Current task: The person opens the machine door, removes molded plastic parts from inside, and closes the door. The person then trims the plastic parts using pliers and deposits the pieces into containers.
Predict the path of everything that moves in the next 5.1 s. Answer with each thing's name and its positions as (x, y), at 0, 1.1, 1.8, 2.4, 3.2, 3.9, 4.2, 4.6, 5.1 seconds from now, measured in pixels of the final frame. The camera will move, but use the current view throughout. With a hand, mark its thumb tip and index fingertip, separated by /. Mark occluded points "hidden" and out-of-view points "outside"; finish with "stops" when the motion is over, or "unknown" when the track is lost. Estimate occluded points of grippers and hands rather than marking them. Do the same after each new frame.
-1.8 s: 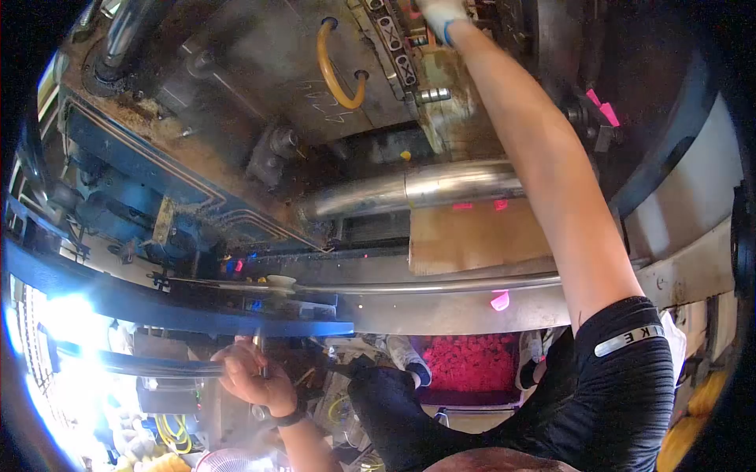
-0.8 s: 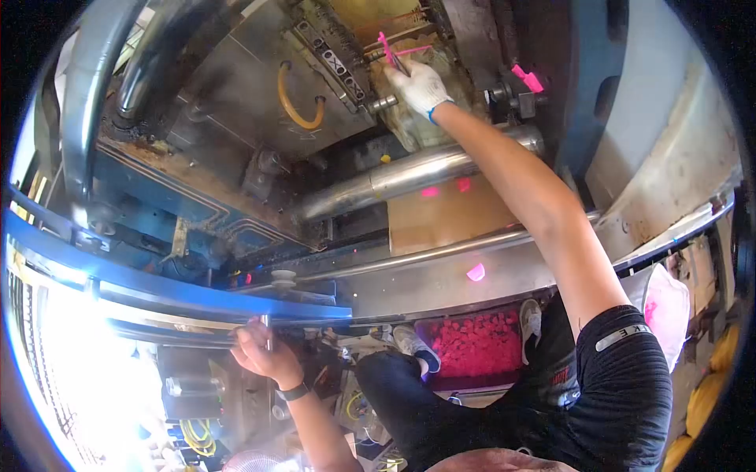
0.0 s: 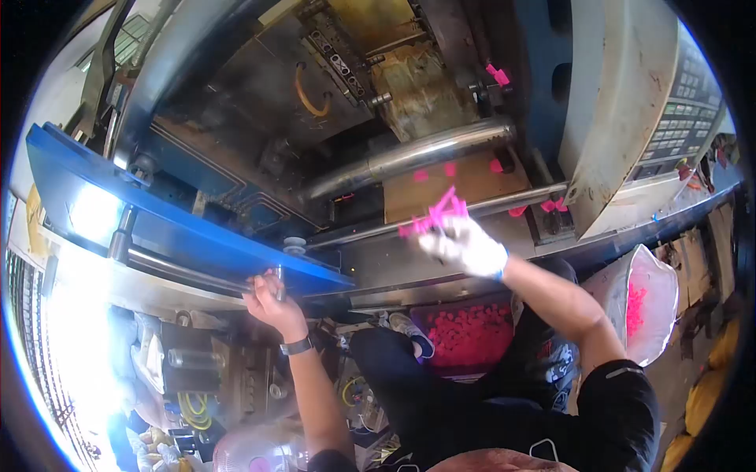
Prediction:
blue sliding machine door with window: (165, 236) (316, 201) (409, 228) (402, 252) (409, 258) stops
orange-handled pliers: (437, 230) hidden (454, 321) (457, 314) (467, 311) (458, 325) (462, 304) (468, 299) (609, 308)
pink molded plastic runner: (435, 217) (424, 327) (440, 319) (447, 309) (454, 297) (444, 312) (429, 312) (438, 312) (582, 276)
left hand: (257, 277)/(263, 285) (529, 238)/(519, 229) (633, 224)/(627, 210) (629, 232)/(619, 217) (439, 314)/(414, 300) (441, 321)/(440, 318) (433, 319)/(434, 318) (444, 318)/(442, 313) (438, 316)/(436, 309)
right hand: (422, 241)/(421, 243) (448, 332)/(445, 320) (451, 329)/(449, 320) (453, 322)/(455, 314) (459, 318)/(463, 315) (457, 333)/(457, 333) (454, 314)/(455, 314) (456, 311)/(457, 310) (601, 291)/(601, 284)

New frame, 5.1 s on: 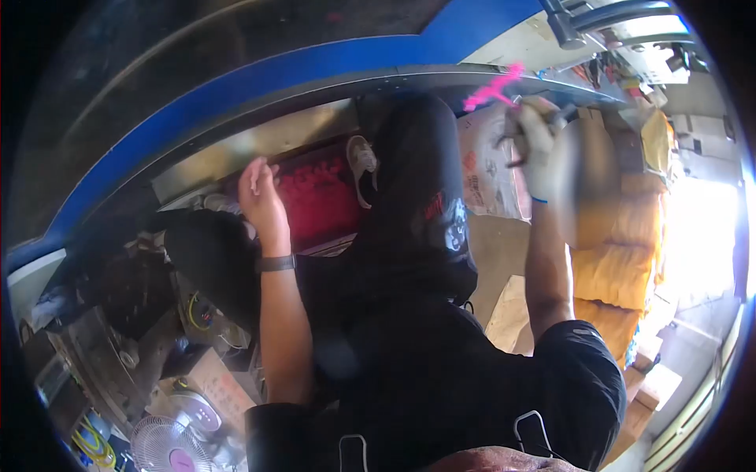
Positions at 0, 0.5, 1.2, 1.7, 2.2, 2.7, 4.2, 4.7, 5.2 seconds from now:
orange-handled pliers: (537, 132) (544, 152) (309, 138) (294, 145) (287, 147) (285, 155) (285, 186) stops
left hand: (264, 168)/(260, 159) (278, 168)/(280, 163) (326, 186)/(314, 179) (312, 180)/(307, 183) (307, 180)/(304, 180) (311, 180)/(307, 179) (329, 199)/(327, 192) stops
right hand: (527, 110)/(520, 102) (542, 130)/(531, 124) (292, 141)/(290, 142) (279, 156)/(276, 151) (280, 172)/(276, 158) (282, 173)/(282, 167) (295, 186)/(292, 178) stops

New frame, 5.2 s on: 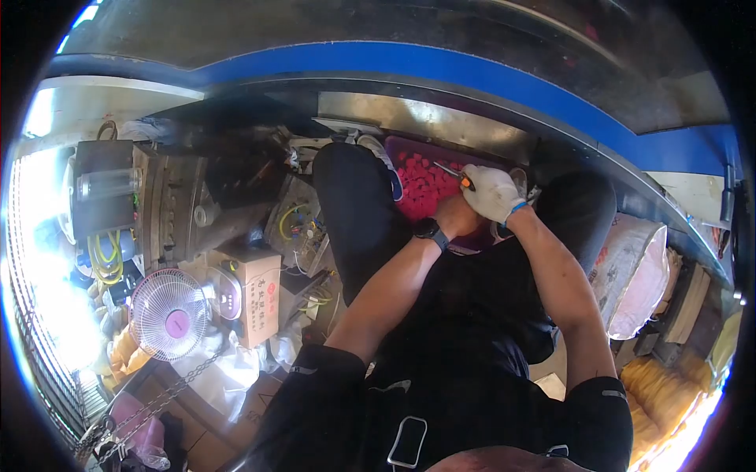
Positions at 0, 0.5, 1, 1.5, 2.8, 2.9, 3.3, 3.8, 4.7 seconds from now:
orange-handled pliers: (459, 177) (466, 172) (628, 176) (618, 185) (361, 123) (359, 126) (360, 128) (366, 129) (340, 124)
left hand: (484, 215)/(485, 205) (485, 211)/(483, 204) (486, 213)/(480, 209) (496, 205)/(494, 206) (466, 188)/(476, 192) (495, 204)/(498, 203) (503, 204)/(507, 207) (497, 209)/(502, 212) (474, 211)/(475, 211)
right hand: (468, 186)/(469, 177) (466, 180)/(469, 170) (603, 170)/(602, 153) (593, 171)/(593, 157) (358, 128)/(362, 119) (357, 130)/(359, 121) (360, 128)/(362, 124) (367, 130)/(371, 124) (339, 126)/(337, 119)

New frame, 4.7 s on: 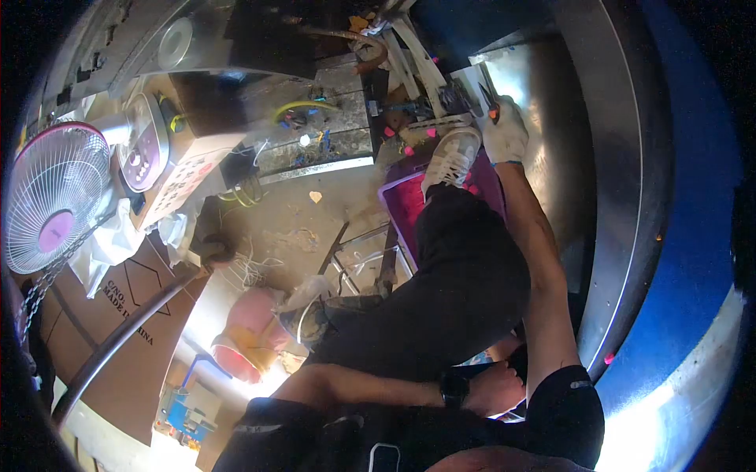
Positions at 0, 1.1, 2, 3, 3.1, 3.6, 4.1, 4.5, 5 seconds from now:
orange-handled pliers: (493, 110) (491, 109) (488, 104) (489, 103) (489, 104) (500, 116) (529, 255) (557, 409) outside
left hand: (513, 408)/(509, 392) (512, 402)/(509, 394) (516, 400)/(509, 392) (517, 401)/(513, 388) (518, 403)/(513, 388) (519, 406)/(510, 391) (510, 403)/(520, 388) (509, 403)/(508, 393) (526, 417)/(529, 411)
right hand: (490, 111)/(498, 101) (486, 116)/(497, 101) (487, 109)/(496, 96) (488, 108)/(495, 95) (487, 112)/(494, 98) (497, 120)/(512, 105) (525, 259)/(535, 250) (555, 403)/(561, 397) outside

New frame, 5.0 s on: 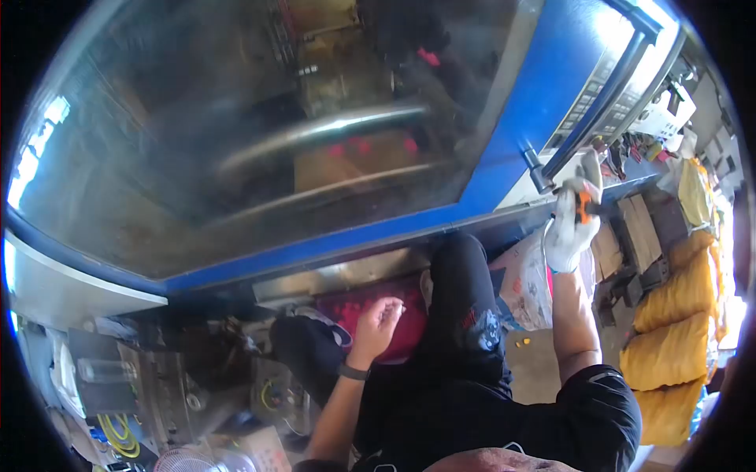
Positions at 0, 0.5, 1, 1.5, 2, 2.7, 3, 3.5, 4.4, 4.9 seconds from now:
blue sliding machine door with window: (295, 118) (248, 88) (135, 113) (109, 126) (117, 170) (106, 181) (116, 203) (133, 201) (127, 201) (121, 197)
orange-handled pliers: (585, 208) (562, 188) (444, 89) (322, 40) (298, 29) (317, 23) (305, 33) (305, 33) (309, 28) hidden
pink molded plastic runner: hidden (287, 11) (287, 11) (287, 11) (287, 11) (309, 8) (293, 19) (294, 30) (302, 17) (299, 5)
left hand: (398, 309)/(398, 305) (367, 293)/(370, 285) (315, 247)/(298, 226) (295, 254)/(257, 226) (247, 244)/(240, 229) (224, 254)/(226, 236) (222, 258)/(218, 238) (228, 253)/(222, 249) stops
right hand: (562, 197)/(574, 180) (543, 181)/(547, 155) (431, 91)/(414, 96) (324, 47)/(327, 52) (294, 37)/(300, 39) (302, 27)/(304, 34) (293, 15)/(293, 19) (300, 6)/(299, 10) (296, 26)/(294, 26) outside

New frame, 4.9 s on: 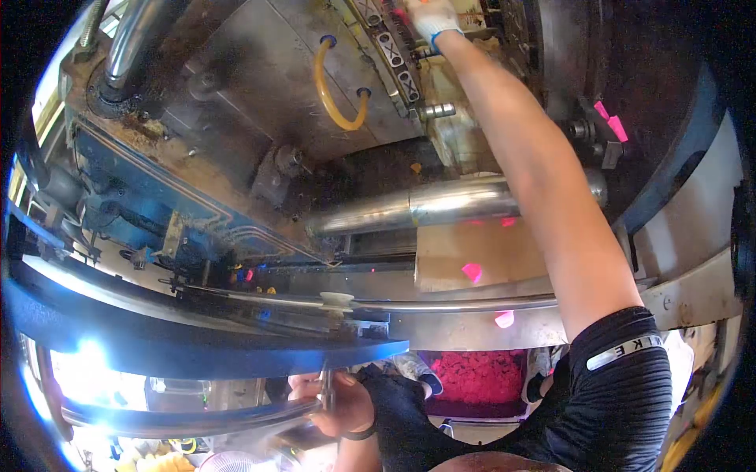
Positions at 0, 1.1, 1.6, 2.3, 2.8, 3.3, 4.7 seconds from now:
blue sliding machine door with window: (177, 330) (155, 282) (149, 272) (288, 314) (353, 321) (418, 307) (448, 272)
orange-handled pliers: hidden (479, 48) (648, 356) (647, 420) (642, 431) (600, 440) (596, 441)
pink molded plastic runner: (409, 7) (474, 30) (660, 367) hidden hidden hidden hidden
left hand: (315, 409)/(314, 382) (318, 424)/(324, 382) (378, 443)/(374, 402) (585, 446)/(581, 409) (650, 402)/(657, 378) (672, 388)/(685, 358) (687, 383)/(702, 350)
right hand: outside (458, 41)/(452, 35) (637, 356)/(623, 329) (672, 405)/(660, 396) (663, 413)/(654, 411) (617, 416)/(601, 421) (610, 423)/(593, 425)

